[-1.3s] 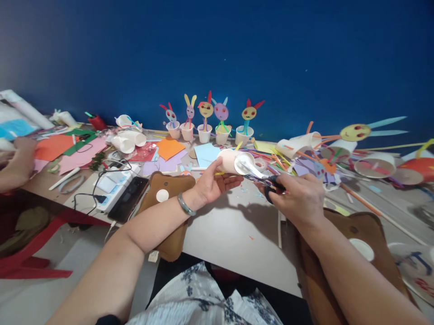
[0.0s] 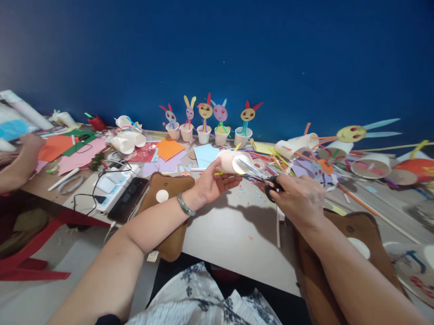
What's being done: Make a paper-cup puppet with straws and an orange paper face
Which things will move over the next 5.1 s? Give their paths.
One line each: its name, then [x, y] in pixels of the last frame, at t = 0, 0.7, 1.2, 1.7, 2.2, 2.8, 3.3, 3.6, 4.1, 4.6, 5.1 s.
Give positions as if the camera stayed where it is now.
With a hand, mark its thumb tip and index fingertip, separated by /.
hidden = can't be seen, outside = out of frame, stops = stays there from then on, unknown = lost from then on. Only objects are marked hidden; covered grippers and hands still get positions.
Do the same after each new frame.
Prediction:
right hand: [261, 180]/[279, 191] [265, 178]/[278, 185] [255, 183]/[270, 185] [253, 183]/[272, 191] [253, 185]/[273, 192] [255, 184]/[273, 192] [256, 183]/[274, 193] [257, 182]/[275, 193] [258, 182]/[276, 192] stops

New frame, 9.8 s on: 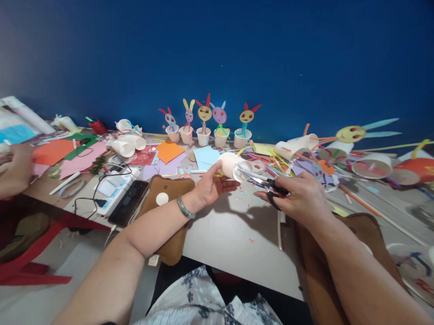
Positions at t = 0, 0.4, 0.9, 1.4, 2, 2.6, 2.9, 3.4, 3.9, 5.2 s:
black-handled scissors: [265, 183] [268, 184] [267, 183] [266, 184] [265, 184] [268, 185] [269, 185] [274, 185] [257, 195] [252, 206]
left hand: [223, 159]/[233, 165] [222, 160]/[233, 167] [221, 161]/[233, 168] [221, 162]/[234, 168] [219, 159]/[231, 167] [221, 159]/[232, 167] [220, 158]/[231, 168] [218, 157]/[227, 166] [218, 154]/[222, 158] [218, 159]/[227, 168]
right hand: [257, 190]/[281, 196] [257, 189]/[282, 195] [257, 189]/[282, 195] [258, 186]/[284, 195] [255, 189]/[279, 193] [256, 189]/[284, 197] [258, 188]/[285, 196] [262, 180]/[284, 189] [262, 201]/[263, 199] [268, 173]/[272, 175]

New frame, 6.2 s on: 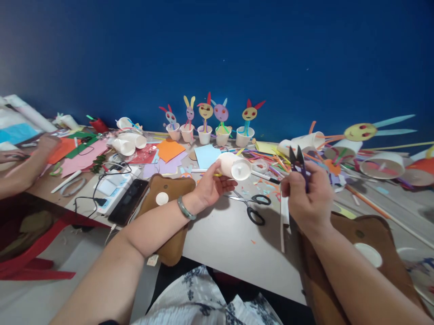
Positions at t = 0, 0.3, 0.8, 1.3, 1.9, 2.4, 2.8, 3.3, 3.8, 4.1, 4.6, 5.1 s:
white paper cup with yellow insert and straws: [234, 166] [234, 166] [237, 170] [241, 173] [241, 173] [241, 173] [242, 173] [242, 174] [238, 169] [239, 167] [243, 167] [243, 168]
small dark thread snips: [300, 166] [273, 177] [261, 182] [259, 182] [259, 181] [260, 181] [262, 181] [264, 181] [262, 178] stops
left hand: [219, 159]/[230, 169] [219, 161]/[232, 171] [222, 166]/[237, 174] [226, 167]/[240, 177] [226, 168]/[243, 177] [225, 169]/[245, 176] [226, 169]/[246, 176] [226, 169]/[245, 179] [225, 166]/[243, 172] [228, 165]/[239, 173] [231, 165]/[244, 169] [230, 165]/[243, 176]
right hand: [287, 169]/[289, 168] [282, 181]/[269, 186] [259, 188]/[262, 184] [258, 187]/[261, 186] [259, 185]/[262, 187] [260, 185]/[262, 188] [261, 185]/[264, 189] [265, 184]/[266, 191] [263, 184]/[266, 191] [267, 182]/[267, 192] stops

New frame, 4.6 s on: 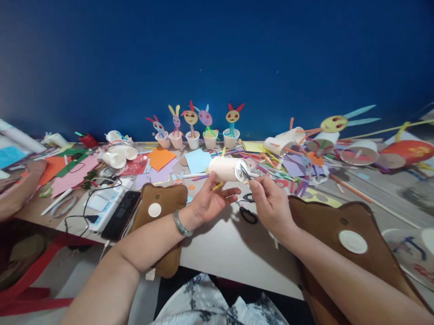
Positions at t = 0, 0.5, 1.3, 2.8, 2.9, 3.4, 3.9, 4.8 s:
small dark thread snips: [248, 175] [246, 176] [255, 176] [247, 183] stops
left hand: [217, 168]/[230, 171] [216, 168]/[229, 177] [210, 167]/[226, 167] [214, 173]/[228, 182] [214, 173]/[227, 183] [215, 173]/[229, 183] stops
right hand: [252, 179]/[253, 192] [250, 180]/[252, 191] [253, 181]/[257, 186] [243, 187]/[253, 186] stops

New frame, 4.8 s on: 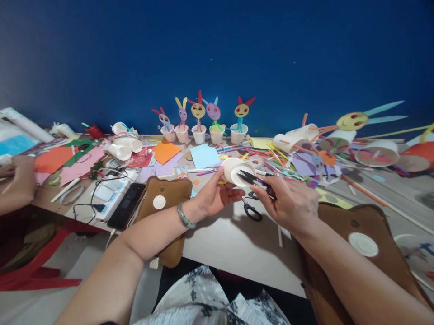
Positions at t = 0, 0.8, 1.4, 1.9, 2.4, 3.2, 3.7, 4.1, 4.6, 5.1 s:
white paper cup with yellow insert and straws: [239, 172] [239, 171] [234, 167] [222, 157] [226, 164] [233, 172] [230, 191] [224, 192] [227, 194] [230, 190]
small dark thread snips: [256, 181] [255, 182] [289, 180] [258, 171] [248, 183] [244, 191] hidden hidden hidden hidden
left hand: [222, 168]/[238, 179] [223, 167]/[238, 177] [218, 162]/[232, 170] [210, 151]/[214, 155] [220, 161]/[211, 159] [238, 188]/[229, 158] [232, 209]/[232, 181] [209, 311]/[209, 290] [175, 290]/[175, 297] outside
right hand: [251, 186]/[261, 183] [253, 186]/[260, 188] [282, 187]/[284, 182] [254, 172]/[261, 177] [247, 185]/[252, 188] [237, 196]/[240, 188] [254, 179]/[249, 174] [254, 176]/[249, 172] [229, 216]/[224, 172] [226, 205]/[227, 168]

